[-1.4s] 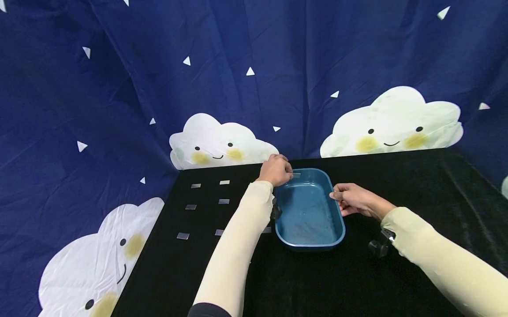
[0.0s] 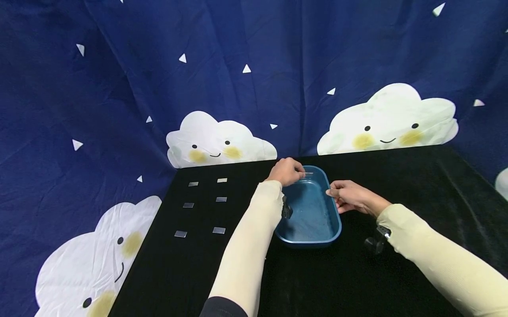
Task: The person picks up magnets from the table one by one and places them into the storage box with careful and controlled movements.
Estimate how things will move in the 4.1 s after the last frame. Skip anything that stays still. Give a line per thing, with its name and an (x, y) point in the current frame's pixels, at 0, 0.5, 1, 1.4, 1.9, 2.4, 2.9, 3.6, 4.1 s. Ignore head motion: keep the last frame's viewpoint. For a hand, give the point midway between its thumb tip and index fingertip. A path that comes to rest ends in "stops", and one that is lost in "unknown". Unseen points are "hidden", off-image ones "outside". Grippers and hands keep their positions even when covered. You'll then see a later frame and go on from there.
small silver rectangular magnet: (307, 173) (309, 180) (311, 182) (310, 184) (312, 182) (312, 183) (309, 186) stops
left hand: (307, 175) (308, 180) (310, 182) (309, 183) (309, 185) (308, 184) (307, 183) (303, 167) (295, 161)

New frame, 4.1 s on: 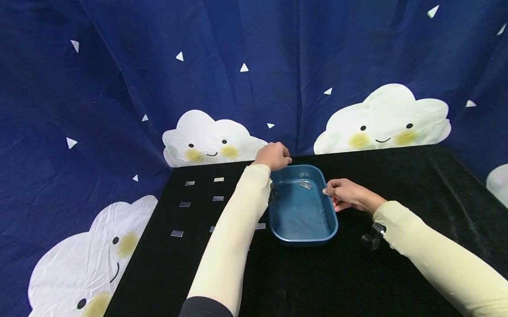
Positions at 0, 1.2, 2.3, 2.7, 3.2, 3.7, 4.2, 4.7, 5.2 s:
left hand: (292, 160) (258, 164) (253, 189) (256, 191) (259, 196) stops

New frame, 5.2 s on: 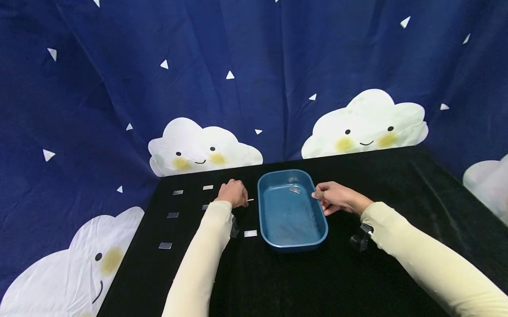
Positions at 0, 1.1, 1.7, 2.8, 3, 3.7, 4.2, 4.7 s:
small silver rectangular magnet: (250, 200) (242, 193) (232, 189) (219, 178) (221, 176) (236, 168) (254, 174) (267, 179)
left hand: (249, 205) (241, 199) (231, 195) (218, 181) (219, 179) (235, 172) (251, 176) (265, 182)

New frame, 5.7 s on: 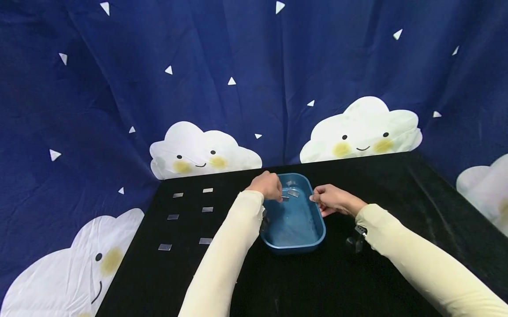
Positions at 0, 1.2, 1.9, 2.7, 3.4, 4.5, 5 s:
small silver rectangular magnet: (284, 198) (298, 209) (306, 214) (307, 211) (298, 200) (298, 212) (298, 212)
left hand: (282, 200) (297, 207) (303, 212) (303, 207) (295, 197) (287, 181) (266, 172)

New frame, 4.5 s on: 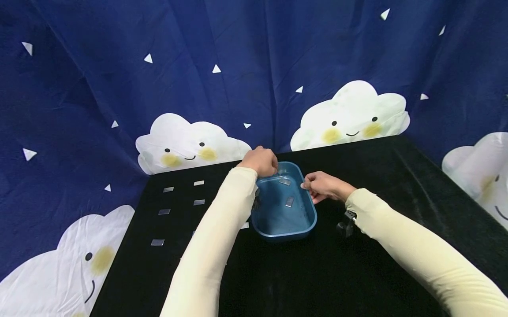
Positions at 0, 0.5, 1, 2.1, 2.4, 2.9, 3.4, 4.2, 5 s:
left hand: (277, 171) (256, 163) (235, 163) (230, 191) (229, 196) (232, 211) (237, 219) (242, 225) (242, 231)

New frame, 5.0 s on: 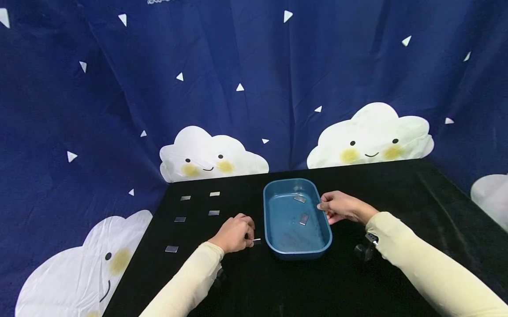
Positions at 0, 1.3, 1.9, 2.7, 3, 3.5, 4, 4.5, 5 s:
small silver rectangular magnet: (256, 240) (238, 222) (232, 213) (251, 191) (255, 188) (263, 184) (269, 183) (278, 188) (279, 190)
left hand: (255, 244) (234, 227) (230, 218) (247, 194) (250, 190) (259, 187) (267, 186) (275, 190) (277, 192)

